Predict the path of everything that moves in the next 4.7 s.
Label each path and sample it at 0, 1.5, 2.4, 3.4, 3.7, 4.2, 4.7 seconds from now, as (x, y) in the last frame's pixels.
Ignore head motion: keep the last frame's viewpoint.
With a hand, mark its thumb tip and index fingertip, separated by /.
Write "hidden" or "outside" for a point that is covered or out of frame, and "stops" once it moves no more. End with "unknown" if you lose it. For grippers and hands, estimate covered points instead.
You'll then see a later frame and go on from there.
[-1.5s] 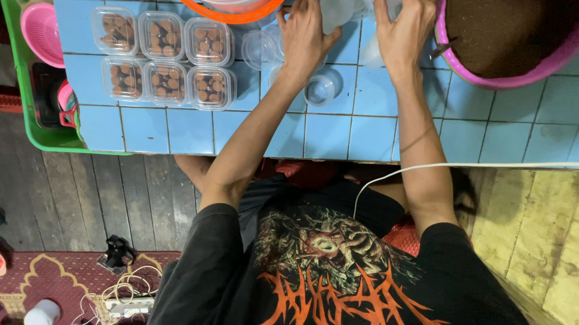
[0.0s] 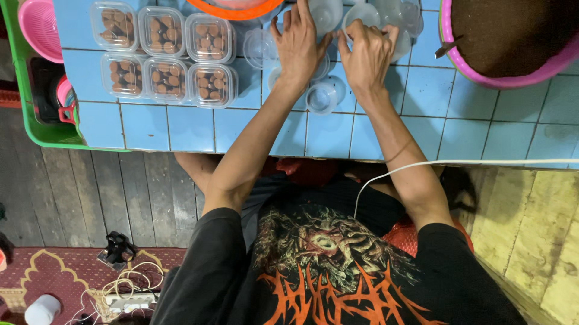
metal spoon: (447, 47) (447, 47) (447, 47) (457, 60) (514, 61) (500, 71) (489, 72)
clear plastic cup with hinged lid: (324, 95) (321, 100) (347, 86) (386, 88) (391, 85) (406, 77) (413, 78)
left hand: (331, 34)/outside (311, 106)/(300, 93) (342, 108)/(326, 82) (370, 86)/(371, 74) (376, 82)/(377, 72) (390, 74)/(389, 63) (397, 75)/(396, 66)
right hand: (343, 29)/(352, 41) (327, 97)/(335, 90) (362, 77)/(367, 83) (447, 47)/(452, 45) (515, 63)/(521, 48) (483, 84)/(500, 92) (478, 70)/(459, 69)

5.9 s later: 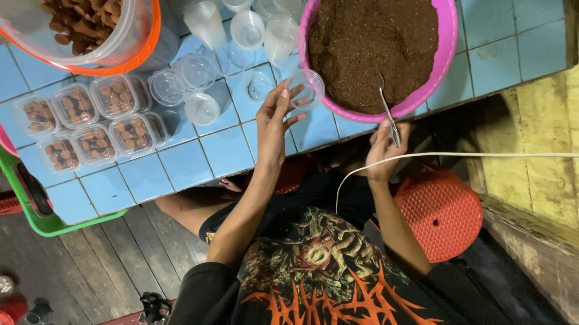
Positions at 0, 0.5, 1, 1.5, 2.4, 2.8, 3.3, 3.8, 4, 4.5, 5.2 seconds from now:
metal spoon: (387, 108) (386, 85) (378, 73) (418, 72) (376, 83) (375, 72) (376, 96) (365, 76) (339, 72) (366, 2) (367, 42)
clear plastic cup with hinged lid: (304, 89) (307, 91) (307, 89) (303, 90) (292, 79) (289, 90) (288, 93) (285, 98) (289, 102) (292, 104) (294, 105)
left hand: (287, 92)/(292, 81) (291, 92)/(294, 83) (291, 90)/(295, 81) (286, 91)/(289, 82) (274, 81)/(278, 70) (268, 92)/(274, 81) (269, 96)/(274, 85) (267, 102)/(272, 91) (269, 105)/(275, 94) (273, 109)/(279, 97) (276, 110)/(281, 96)
right hand: (388, 122)/(384, 125) (399, 103)/(397, 89) (391, 97)/(386, 86) (430, 95)/(428, 84) (393, 105)/(389, 97) (390, 93)/(385, 85) (392, 114)/(388, 107) (379, 90)/(374, 84) (357, 89)/(351, 84) (361, 7)/(365, 4) (371, 59)/(376, 52)

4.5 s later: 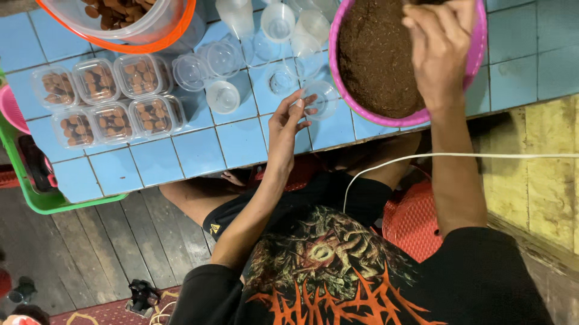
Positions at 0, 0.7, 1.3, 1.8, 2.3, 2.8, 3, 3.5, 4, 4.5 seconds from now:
metal spoon: (407, 5) (403, 45) (414, 81) (381, 87) (394, 78) (396, 72) (456, 64) (418, 53) (421, 77) (444, 13)
right hand: (401, 9)/(405, 6) (404, 62)/(409, 55) (429, 101)/(425, 93) (389, 106)/(386, 98) (408, 97)/(404, 92) (405, 98)/(400, 88) (466, 91)/(461, 81) (431, 75)/(427, 65) (441, 99)/(431, 92) (457, 32)/(457, 22)

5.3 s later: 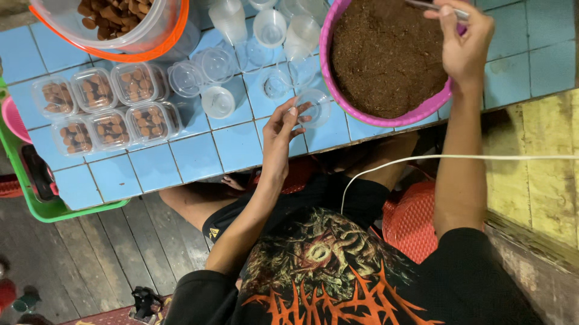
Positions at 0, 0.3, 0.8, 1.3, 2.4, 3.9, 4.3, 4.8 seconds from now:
metal spoon: (425, 5) (422, 41) (461, 75) (434, 62) (431, 36) (432, 34) (374, 44) (419, 66)
right hand: (446, 7)/(433, 3) (444, 47)/(440, 42) (489, 76)/(479, 74) (451, 54)/(441, 54) (450, 42)/(439, 37) (439, 55)/(445, 45) (380, 65)/(380, 53) (435, 87)/(433, 81)

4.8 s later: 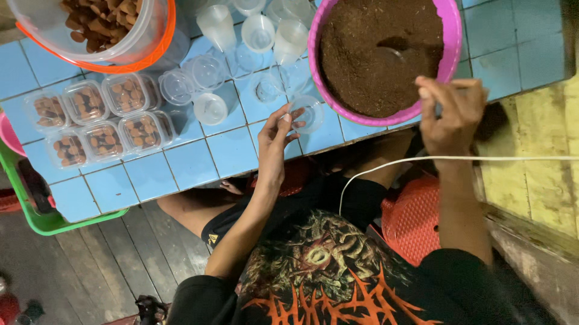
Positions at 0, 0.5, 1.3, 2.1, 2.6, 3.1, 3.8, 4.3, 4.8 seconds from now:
metal spoon: (407, 65) (411, 76) (384, 95) (420, 79) (371, 103) (440, 91) (407, 100) (390, 72) (405, 56)
clear plastic cup with hinged lid: (305, 114) (307, 114) (314, 109) (309, 102) (306, 101) stops
left hand: (288, 116)/(292, 104) (290, 115)/(294, 104) (297, 111)/(302, 100) (292, 103)/(297, 91) (288, 103)/(292, 92) (288, 103)/(291, 91) (288, 104)/(293, 91) (284, 106)/(288, 94) (286, 106)/(291, 96)
right hand: (424, 85)/(422, 79) (428, 98)/(423, 88) (399, 117)/(395, 109) (430, 91)/(425, 83) (389, 122)/(383, 114) (455, 92)/(456, 96) (423, 87)/(412, 95) (409, 69)/(399, 66) (417, 82)/(414, 68)

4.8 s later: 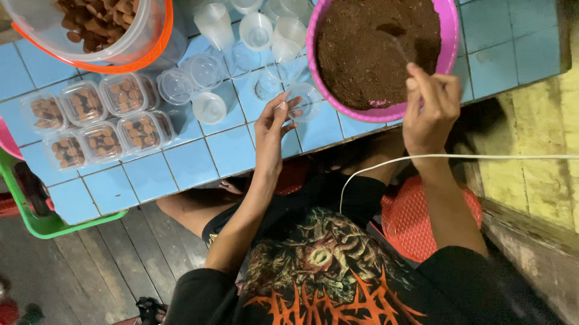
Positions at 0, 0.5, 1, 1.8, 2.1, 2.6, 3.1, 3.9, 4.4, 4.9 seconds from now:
metal spoon: (403, 52) (420, 64) (399, 69) (413, 64) (423, 64) (378, 76) (364, 81) (417, 46) (394, 67) (406, 62)
clear plastic cup with hinged lid: (302, 102) (304, 102) (307, 102) (323, 84) (335, 71) (337, 70) (334, 70) (328, 75) stops
left hand: (285, 104)/(289, 94) (287, 104)/(291, 92) (290, 104)/(294, 91) (307, 87)/(309, 75) (319, 74)/(321, 64) (321, 75)/(322, 64) (317, 74)/(321, 64) (311, 78)/(315, 67) stops
right hand: (416, 78)/(412, 65) (434, 80)/(430, 72) (420, 66)/(406, 65) (440, 64)/(425, 64) (458, 57)/(438, 63) (404, 72)/(390, 77) (376, 110)/(373, 96) (431, 64)/(426, 54) (422, 65)/(408, 67) (434, 61)/(420, 63)

